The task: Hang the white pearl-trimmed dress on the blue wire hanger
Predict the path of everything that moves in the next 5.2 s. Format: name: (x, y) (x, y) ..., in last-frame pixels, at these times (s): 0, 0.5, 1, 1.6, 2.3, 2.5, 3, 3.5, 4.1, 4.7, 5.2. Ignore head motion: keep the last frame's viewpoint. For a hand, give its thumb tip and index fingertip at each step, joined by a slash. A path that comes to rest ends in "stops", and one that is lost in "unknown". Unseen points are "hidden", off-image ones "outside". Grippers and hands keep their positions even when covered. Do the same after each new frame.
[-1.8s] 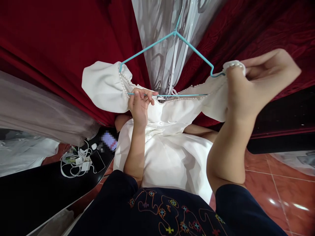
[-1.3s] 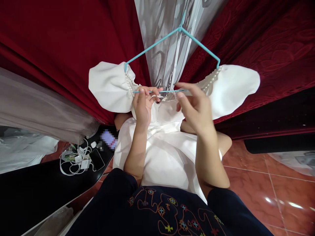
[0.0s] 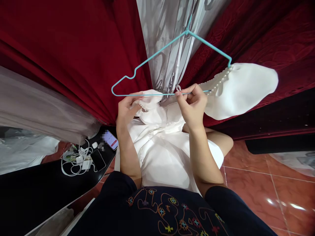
blue wire hanger: (183, 66) (178, 63) (179, 66) (188, 65) (196, 67) (195, 67) (195, 66) (183, 66) (179, 65) (183, 66) (184, 66)
left hand: (143, 102)/(142, 97) (138, 88)/(142, 90) (138, 90)/(140, 91) (145, 93)/(146, 93) (113, 81)/(110, 84) (133, 72)/(128, 70) (152, 88)/(163, 90) (139, 86)/(148, 94) (138, 85)/(147, 94) (161, 99)/(163, 102) (113, 72)/(112, 69)
right hand: (177, 92)/(181, 97) (208, 86)/(238, 72) unknown

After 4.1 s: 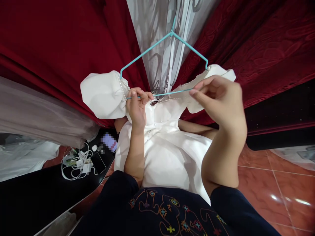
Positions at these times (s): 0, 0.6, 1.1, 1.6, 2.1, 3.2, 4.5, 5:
blue wire hanger: (170, 68) (175, 67) (175, 67) (172, 68) (169, 65) (177, 66) (186, 66) (181, 66)
left hand: (131, 89)/(141, 96) (154, 101)/(157, 103) (107, 77)/(105, 74) (134, 102)/(130, 97) (140, 92)/(142, 93) (145, 92)/(144, 93) (150, 83)/(147, 89) (143, 88)/(148, 92)
right hand: (188, 89)/(194, 86) (170, 96)/(173, 100) (171, 96)/(176, 102) (167, 94)/(171, 101) (201, 88)/(219, 78) (194, 103)/(196, 90) (189, 93)/(184, 96) (186, 97)/(184, 93)

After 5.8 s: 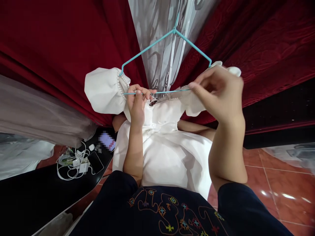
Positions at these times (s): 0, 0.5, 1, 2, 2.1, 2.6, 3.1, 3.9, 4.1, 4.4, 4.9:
blue wire hanger: (171, 64) (177, 64) (178, 66) (176, 66) (177, 65) (169, 65) (170, 65) (180, 64) (181, 65) (191, 64) (185, 67)
left hand: (139, 87)/(140, 91) (146, 91)/(150, 95) (136, 89)/(118, 80) (151, 98)/(157, 96) (151, 98)/(157, 97) (146, 95)/(151, 96) (147, 97)/(153, 98) (149, 97)/(151, 95) (147, 98)/(152, 97) (114, 98)/(117, 96) (136, 72)/(134, 69)
right hand: (189, 86)/(198, 86) (174, 94)/(173, 97) (175, 96)/(174, 99) (175, 94)/(175, 95) (175, 94)/(174, 93) (200, 81)/(204, 80) (231, 66)/(230, 64) (189, 97)/(187, 87) (186, 95)/(183, 92) (194, 94)/(191, 93) (189, 96)/(187, 95)

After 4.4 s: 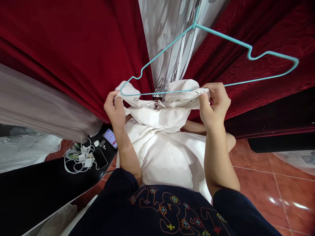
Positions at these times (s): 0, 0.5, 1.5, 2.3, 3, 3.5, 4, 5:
blue wire hanger: (199, 62) (193, 64) (181, 62) (178, 61) (182, 64) (183, 63) (185, 62) (180, 63)
left hand: (119, 96)/(123, 93) (143, 70)/(141, 66) (139, 84)/(146, 96) (139, 85)/(145, 95) (151, 99)/(157, 102) (150, 93)/(141, 80) unknown
right hand: (202, 92)/(198, 91) (196, 95)/(194, 94) (231, 94)/(244, 91) (196, 82)/(198, 78) (182, 92)/(181, 97) (180, 92)/(181, 99) (180, 92)/(180, 97) (179, 94)/(177, 94)

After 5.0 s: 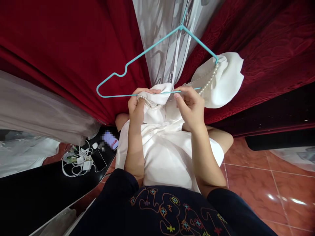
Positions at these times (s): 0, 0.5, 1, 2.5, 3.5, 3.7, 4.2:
blue wire hanger: (176, 64) (170, 63) (171, 63) (187, 65) (189, 63) (187, 64) (180, 64)
left hand: (146, 92)/(152, 96) (141, 92)/(147, 98) (143, 90)/(148, 96) (114, 81)/(118, 70) (150, 88)/(152, 94) (146, 85)/(154, 84) (138, 86)/(147, 95)
right hand: (175, 95)/(174, 94) (214, 72)/(215, 79) (235, 86)/(228, 90) (189, 95)/(189, 98) (188, 94)/(188, 96) (186, 96)/(185, 96) (231, 98)/(234, 102)

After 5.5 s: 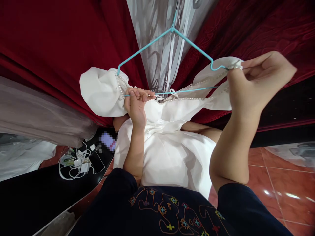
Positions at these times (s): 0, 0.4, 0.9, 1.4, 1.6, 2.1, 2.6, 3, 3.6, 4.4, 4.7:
blue wire hanger: (170, 64) (169, 65) (169, 65) (174, 66) (176, 66) (177, 66) (182, 65) (179, 67) (176, 66) (166, 65) (172, 65)
left hand: (130, 89)/(138, 97) (131, 88)/(138, 96) (130, 87)/(138, 95) (138, 88)/(145, 94) (143, 89)/(154, 91) (140, 94)/(131, 88) (109, 81)/(114, 75) (116, 91)/(115, 90) (140, 94)/(145, 96) (129, 90)/(135, 97) (131, 90)/(137, 93)
right hand: (227, 65)/(236, 69) (223, 66)/(228, 70) (203, 78)/(221, 78) (167, 100)/(166, 93) (173, 95)/(172, 94) (170, 96)/(171, 97) (167, 94)/(173, 96) (167, 94)/(173, 98) (165, 93)/(169, 94) (222, 62)/(217, 59) (256, 68)/(252, 69)

